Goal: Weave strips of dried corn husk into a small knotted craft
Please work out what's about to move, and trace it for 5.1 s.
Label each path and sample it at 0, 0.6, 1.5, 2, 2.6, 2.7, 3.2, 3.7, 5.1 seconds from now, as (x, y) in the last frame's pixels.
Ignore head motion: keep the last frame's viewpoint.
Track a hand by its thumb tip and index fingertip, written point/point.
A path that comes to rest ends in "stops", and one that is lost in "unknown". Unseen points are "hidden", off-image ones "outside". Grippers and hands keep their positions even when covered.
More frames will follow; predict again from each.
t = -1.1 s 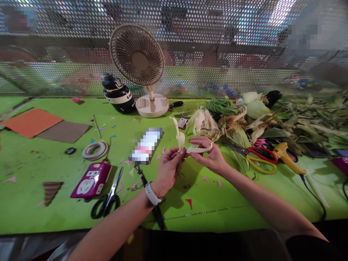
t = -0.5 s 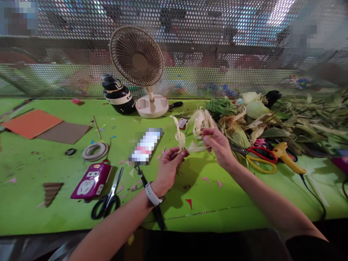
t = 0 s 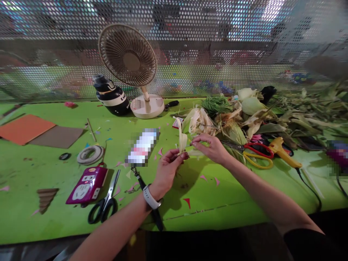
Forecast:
right hand: (193, 145)/(191, 146) (190, 147)/(194, 156) (188, 148)/(189, 152) (183, 156)/(185, 160) (184, 153)/(179, 150) (184, 152)/(179, 150) (185, 152)/(182, 147) (186, 153)/(186, 156) (188, 150)/(187, 151)

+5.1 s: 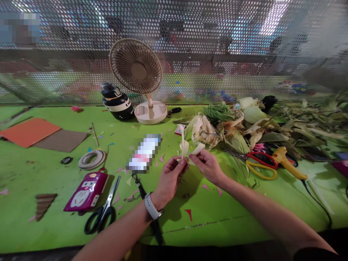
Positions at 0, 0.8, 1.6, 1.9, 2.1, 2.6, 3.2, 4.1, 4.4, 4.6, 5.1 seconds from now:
pale woven corn husk strips: (186, 152) (186, 153) (188, 152) (189, 153) (189, 153) (189, 152) (189, 152) (188, 152) (192, 153) (193, 154) (191, 156)
left hand: (187, 162)/(182, 159) (186, 161)/(183, 160) (187, 161)/(184, 160) (188, 162)/(186, 159) (188, 162)/(186, 161) (187, 162)/(186, 161) (187, 161)/(186, 160) (187, 161)/(186, 162) (191, 164)/(190, 164) stops
right hand: (190, 158)/(189, 158) (191, 157)/(191, 158) (192, 157)/(192, 160) (193, 156)/(194, 160) (192, 156)/(194, 160) (193, 154)/(196, 160) (197, 151)/(198, 159) (193, 153)/(197, 160) (205, 138)/(206, 145) (189, 142)/(192, 147) (187, 152)/(194, 155)

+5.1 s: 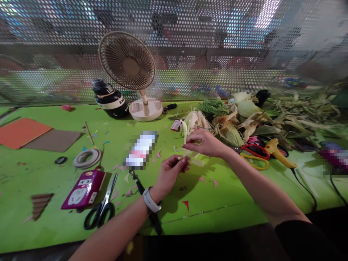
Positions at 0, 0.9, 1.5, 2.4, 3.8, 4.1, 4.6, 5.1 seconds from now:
pale woven corn husk strips: (187, 151) (186, 152) (186, 151) (186, 151) (179, 150) (180, 149) (185, 150) (184, 151)
left hand: (189, 161)/(187, 160) (187, 159)/(187, 158) (185, 158)/(185, 156) (185, 157)/(185, 156) (177, 153)/(177, 150) (178, 153)/(178, 150) (184, 156)/(185, 154) (181, 155)/(182, 152)
right hand: (183, 147)/(189, 150) (188, 151)/(191, 149) (187, 147)/(190, 147) (189, 145)/(190, 145) (187, 159)/(188, 161) (185, 160)/(188, 158) (191, 146)/(194, 150) (191, 150)/(195, 154)

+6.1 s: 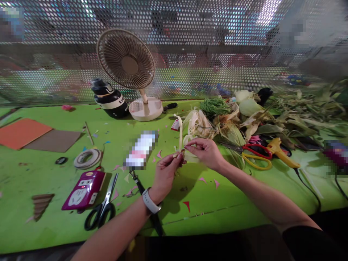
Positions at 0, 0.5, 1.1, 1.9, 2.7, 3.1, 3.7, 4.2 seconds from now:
right hand: (186, 148)/(185, 149) (187, 152)/(184, 152) (189, 144)/(189, 144) (192, 147)/(193, 147) (186, 154)/(190, 146) (185, 155)/(187, 153) stops

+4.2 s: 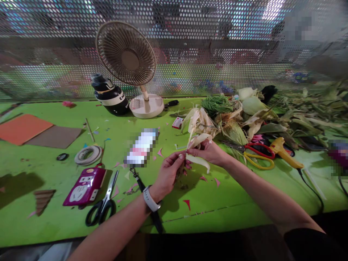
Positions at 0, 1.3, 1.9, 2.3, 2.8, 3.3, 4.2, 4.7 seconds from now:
pale woven corn husk strips: (190, 151) (189, 150) (184, 146) (175, 145) (175, 147) (183, 146) (182, 147) (189, 149)
left hand: (186, 156)/(186, 155) (187, 156)/(187, 158) (183, 154)/(182, 155) (176, 148)/(173, 148) (175, 148)/(176, 150) (185, 155)/(184, 157) (180, 152)/(177, 155) (184, 156)/(182, 156)
right hand: (187, 152)/(188, 154) (184, 152)/(188, 153) (192, 148)/(192, 148) (185, 160)/(188, 161) (179, 166)/(181, 170) (192, 154)/(186, 152) (192, 149)/(193, 152) (193, 144)/(188, 148)

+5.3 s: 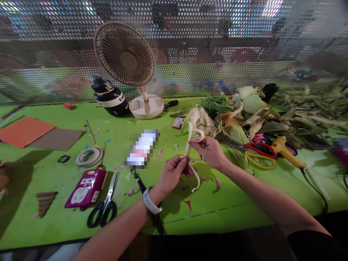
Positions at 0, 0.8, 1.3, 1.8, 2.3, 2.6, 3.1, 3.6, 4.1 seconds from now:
pale woven corn husk strips: (189, 152) (184, 153) (182, 151) (182, 152) (181, 150) (182, 150) (180, 150) (187, 149) (187, 149)
left hand: (191, 160)/(191, 166) (183, 154)/(185, 156) (181, 155)/(185, 154) (180, 154)/(182, 155) (181, 153)/(182, 154) (182, 155)/(181, 155) (181, 154)/(179, 153) (188, 159)/(190, 157) (182, 155)/(186, 161)
right hand: (189, 144)/(191, 146) (192, 152)/(188, 152) (191, 153)/(187, 149) (191, 155)/(185, 151) (192, 154)/(187, 152) (192, 155)/(188, 154) (192, 154)/(187, 153) (193, 144)/(193, 144) (194, 144)/(194, 145)

